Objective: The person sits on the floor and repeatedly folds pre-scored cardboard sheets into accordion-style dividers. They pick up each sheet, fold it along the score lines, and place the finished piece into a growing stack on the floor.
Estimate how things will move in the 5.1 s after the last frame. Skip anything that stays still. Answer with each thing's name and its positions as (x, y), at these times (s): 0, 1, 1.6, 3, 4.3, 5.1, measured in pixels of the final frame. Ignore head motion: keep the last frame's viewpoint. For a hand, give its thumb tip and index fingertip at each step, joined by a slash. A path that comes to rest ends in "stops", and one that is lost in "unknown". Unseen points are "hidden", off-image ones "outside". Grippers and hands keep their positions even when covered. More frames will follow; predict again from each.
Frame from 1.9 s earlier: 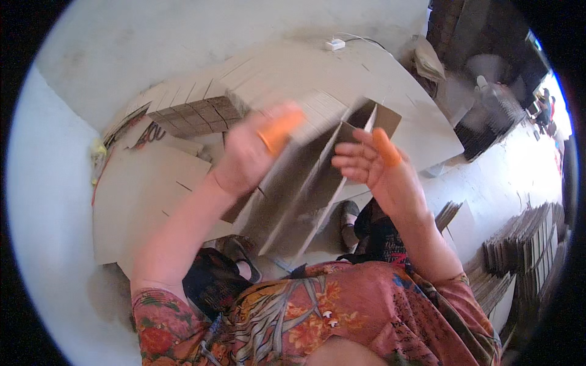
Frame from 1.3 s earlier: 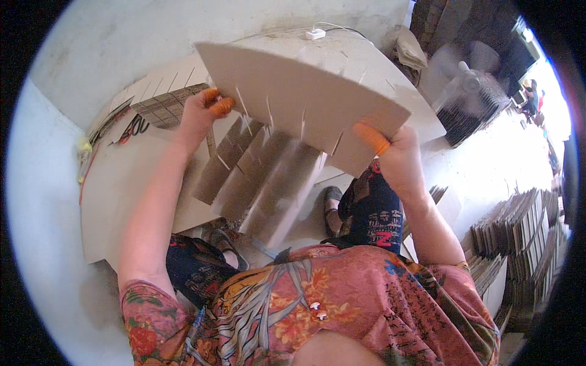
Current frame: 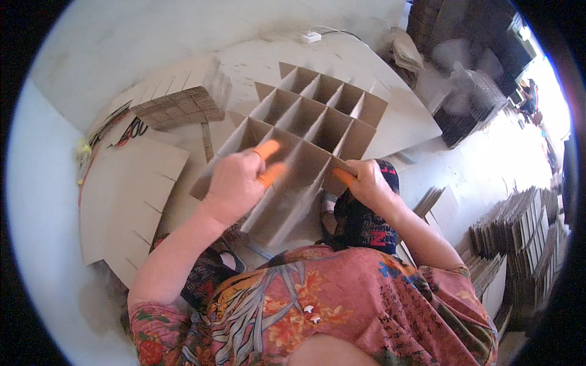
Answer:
cardboard divider grid: (298, 146) (282, 137) (282, 137) (256, 167) (288, 142) (328, 144)
short slotted cardboard sheet: (293, 160) (291, 136) hidden hidden (302, 130) hidden
short slotted cardboard sheet: hidden (166, 94) (283, 92) (268, 113) (272, 170) hidden
left hand: (277, 168)/(269, 154) (186, 93)/(186, 86) (204, 180)/(201, 161) (191, 164)/(195, 151) (217, 168)/(217, 157) (292, 203)/(297, 186)
right hand: (337, 173)/(343, 173) (343, 139)/(348, 121) (350, 132)/(350, 116) (326, 143)/(329, 124) (319, 195)/(312, 168) (322, 186)/(325, 165)

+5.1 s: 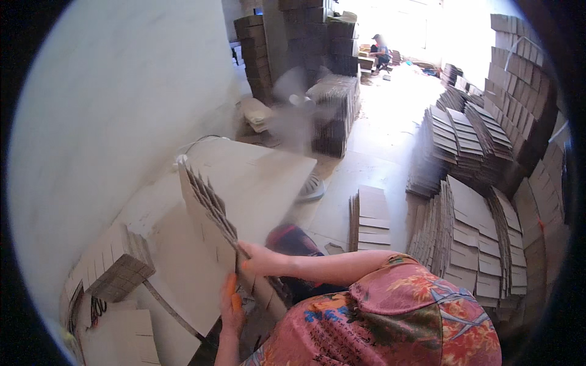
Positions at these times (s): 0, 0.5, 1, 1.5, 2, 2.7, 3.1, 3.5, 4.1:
cardboard divider grid: (224, 233) (318, 165) (383, 192) (359, 245) (350, 213) stops
left hand: (236, 292)/(232, 278) (212, 300)/(206, 294) (209, 297)/(202, 291) (214, 300)/(208, 293) (223, 294)/(212, 285) (221, 296)/(210, 287) (224, 290)/(215, 281) stops
right hand: (243, 265)/(237, 249) (350, 193)/(349, 167) (392, 218)/(391, 207) (370, 254)/(373, 253) (304, 219)/(303, 208) (281, 230)/(281, 231) (287, 225)/(287, 221) stops

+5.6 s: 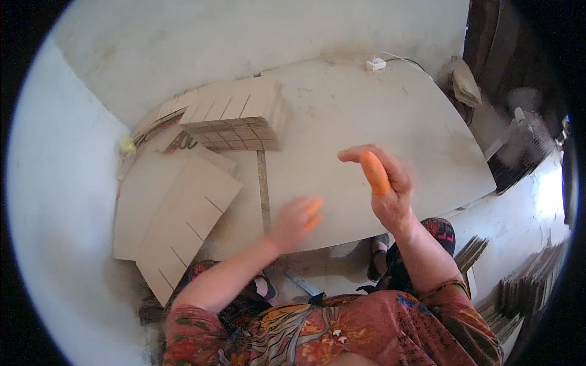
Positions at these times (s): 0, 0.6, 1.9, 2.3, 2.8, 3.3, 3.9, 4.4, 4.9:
short slotted cardboard sheet: (231, 102) (237, 100) (280, 187) (271, 201) (315, 214) (295, 225) (258, 243) (277, 258) (270, 246)
long slotted cardboard strip: (188, 224) (188, 224) (185, 216) (195, 242) (284, 254) (278, 271) (283, 275) (287, 281) (288, 290)
long slotted cardboard strip: hidden hidden hidden hidden (211, 213) (194, 224) (225, 244) (267, 277) (263, 292)
left hand: (315, 216)/(314, 199) (253, 121)/(252, 107) (193, 206)/(189, 208) (211, 186)/(207, 188) (285, 200)/(285, 194) (221, 204)/(213, 199) (249, 194)/(248, 196) (287, 224)/(289, 223) (203, 207)/(192, 205)
right hand: (362, 166)/(353, 163) (355, 174)/(357, 175) (336, 192)/(340, 194) (339, 197)/(337, 193) (338, 206)/(340, 201) (326, 198)/(315, 174) (347, 212)/(325, 187) (338, 218)/(319, 196) (331, 217)/(332, 204)

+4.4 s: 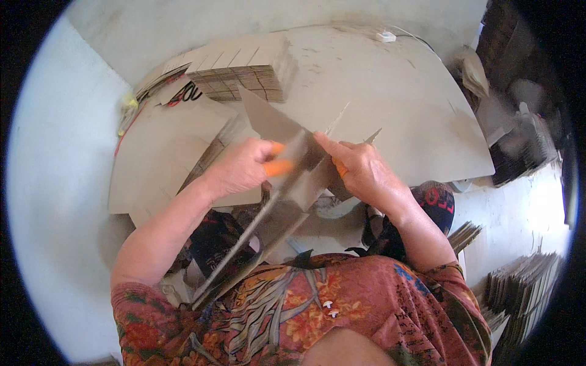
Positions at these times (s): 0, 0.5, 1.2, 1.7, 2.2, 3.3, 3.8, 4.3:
short slotted cardboard sheet: (288, 133) (299, 140) (282, 129) (307, 135) (282, 127) (301, 121) (299, 122) (302, 112)
long slotted cardboard strip: (284, 224) (280, 236) (278, 235) (291, 239) (285, 240) (297, 236) (296, 222) (308, 201)
long slotted cardboard strip: (266, 206) (264, 222) (258, 222) (270, 221) (258, 220) (278, 216) (281, 207) (288, 188)
long slotted cardboard strip: (188, 151) (182, 162) (226, 195) (248, 202) (229, 206) (248, 213) (247, 211) (259, 182)
long slotted cardboard strip: hidden hidden (179, 151) (183, 159) (192, 177) (225, 203) (213, 192) (225, 179)
left hand: (289, 162)/(290, 164) (204, 156)/(193, 154) (261, 137)/(255, 143) (204, 159)/(196, 155) (209, 130)/(205, 140) (259, 141)/(255, 142) (258, 133)/(264, 118) (253, 109)/(256, 90)
right hand: (340, 159)/(323, 135) (334, 159)/(335, 147) (335, 156)/(331, 147) (343, 153)/(345, 151) (338, 158)/(333, 148) (352, 157)/(349, 148) (349, 144)/(345, 137) (346, 125)/(343, 124)

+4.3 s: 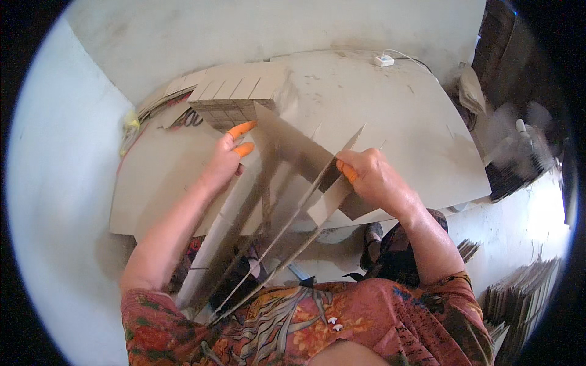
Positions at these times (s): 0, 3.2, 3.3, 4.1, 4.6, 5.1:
short slotted cardboard sheet: (302, 151) (407, 140) stops
long slotted cardboard strip: (307, 236) (327, 208) stops
long slotted cardboard strip: (288, 224) (344, 216) stops
long slotted cardboard strip: (261, 220) (313, 161) stops
long slotted cardboard strip: (229, 215) (286, 163) (286, 163) (286, 163) (286, 163) (274, 179)
short slotted cardboard sheet: (233, 84) (233, 84) (233, 84) (240, 79) (359, 92) (358, 115)
left hand: (255, 145)/(258, 124) (255, 155)/(251, 139) (256, 141)/(251, 123) (251, 84)/(253, 79) (338, 157)/(344, 128) (260, 171)/(260, 164)
right hand: (344, 165)/(342, 163) (395, 133)/(398, 107) (392, 131)/(397, 107) (397, 120)/(399, 109) (423, 119)/(415, 110) (420, 148)/(415, 140)

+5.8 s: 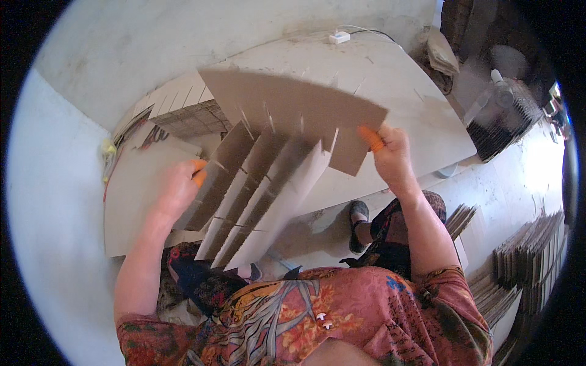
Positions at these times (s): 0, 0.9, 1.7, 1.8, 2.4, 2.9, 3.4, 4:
long slotted cardboard strip: (238, 188) (238, 188) (254, 191) (254, 191) (264, 190) (248, 165) stops
short slotted cardboard sheet: (295, 110) (297, 123) (307, 130) (304, 127) (311, 131) (314, 148) (298, 118) (289, 114)
short slotted cardboard sheet: hidden hidden hidden hidden (186, 96) (186, 96) (188, 92) (227, 98)
left hand: (204, 175)/(204, 167) (311, 189)/(314, 170) (277, 153)/(271, 147) (275, 153)/(270, 147) (298, 157)/(291, 140) (280, 141)/(270, 135) (212, 105)/(205, 88) (244, 110)/(249, 89)
right hand: (358, 131)/(354, 124) (342, 143)/(343, 121) (370, 150)/(343, 123) (367, 144)/(340, 115) (375, 154)/(351, 127) (368, 171)/(349, 148) (355, 128)/(339, 113) (336, 92)/(324, 93)

